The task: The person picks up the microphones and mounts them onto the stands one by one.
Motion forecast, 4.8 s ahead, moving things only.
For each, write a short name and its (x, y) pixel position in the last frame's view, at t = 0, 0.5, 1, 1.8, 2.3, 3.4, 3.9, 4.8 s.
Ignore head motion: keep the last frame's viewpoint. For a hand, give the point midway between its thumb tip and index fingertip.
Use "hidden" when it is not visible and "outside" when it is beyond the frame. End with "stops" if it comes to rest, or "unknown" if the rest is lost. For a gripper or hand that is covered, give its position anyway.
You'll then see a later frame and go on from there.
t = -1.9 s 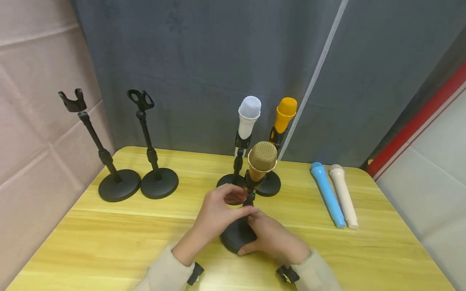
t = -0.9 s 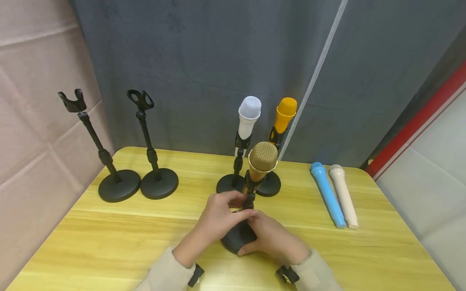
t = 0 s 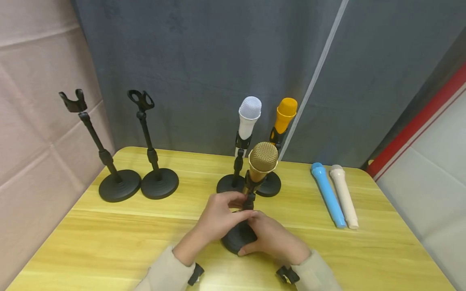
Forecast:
gold microphone: (258, 169) (259, 170) (258, 170) (259, 171) (250, 173) (215, 157) (206, 148) (198, 131)
black microphone stand with round base: (248, 206) (248, 207) (247, 212) (247, 214) (241, 217) (213, 204) (205, 194) (198, 177)
left hand: (253, 209) (255, 210) (248, 228) (241, 239) (234, 244) (211, 231) (203, 223) (197, 205)
right hand: (238, 235) (238, 236) (237, 238) (245, 238) (240, 245) (211, 231) (205, 220) (198, 203)

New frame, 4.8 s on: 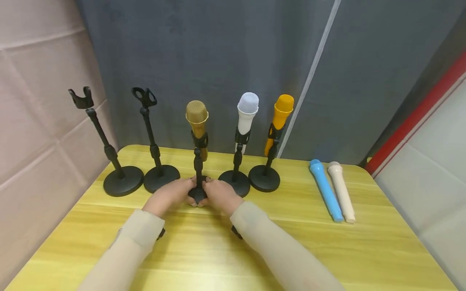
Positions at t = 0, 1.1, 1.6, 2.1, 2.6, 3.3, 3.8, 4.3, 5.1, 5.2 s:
black microphone stand with round base: (154, 151) (154, 151) (154, 151) (154, 151) (154, 151) (155, 151) (155, 152) (155, 161) (161, 183) (163, 184)
blue microphone: (326, 190) (326, 190) (326, 190) (326, 190) (326, 190) (323, 187) (322, 188) (322, 193) (311, 197) (309, 197)
left hand: (198, 199) (195, 188) (170, 176) (139, 155) (142, 140) (152, 129) (156, 139) (156, 150) (164, 173) (166, 175)
right hand: (199, 197) (206, 196) (241, 196) (287, 183) (317, 180) (323, 189) (323, 190) (323, 191) (310, 195) (308, 194)

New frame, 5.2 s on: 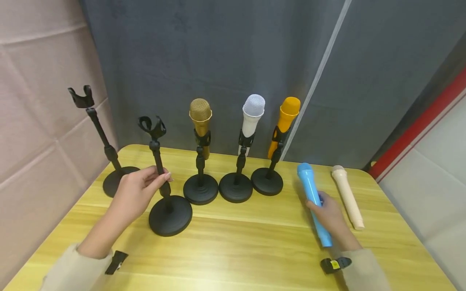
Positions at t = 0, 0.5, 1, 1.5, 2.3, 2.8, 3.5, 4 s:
black microphone stand with round base: (165, 188) (181, 199) (198, 203) (216, 206) (244, 200) (253, 201) stops
blue microphone: (314, 203) (306, 199) (301, 194) (297, 190) (293, 169) (298, 153) (290, 110) (276, 122)
left hand: (167, 178) (186, 192) (206, 195) (225, 199) (255, 195) (264, 193) stops
right hand: (312, 199) (299, 194) (294, 189) (287, 187) (287, 164) (289, 150) (276, 111) (262, 122)

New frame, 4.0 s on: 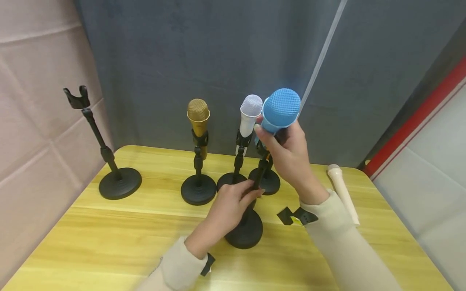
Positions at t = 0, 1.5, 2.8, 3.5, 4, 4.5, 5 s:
blue microphone: (274, 122) (274, 134) (271, 136) (271, 136) (271, 137) (267, 147) (267, 147)
left hand: (262, 193) (264, 193) (262, 197) (261, 202) stops
right hand: (261, 122) (263, 130) (257, 189) (241, 228) (242, 231) stops

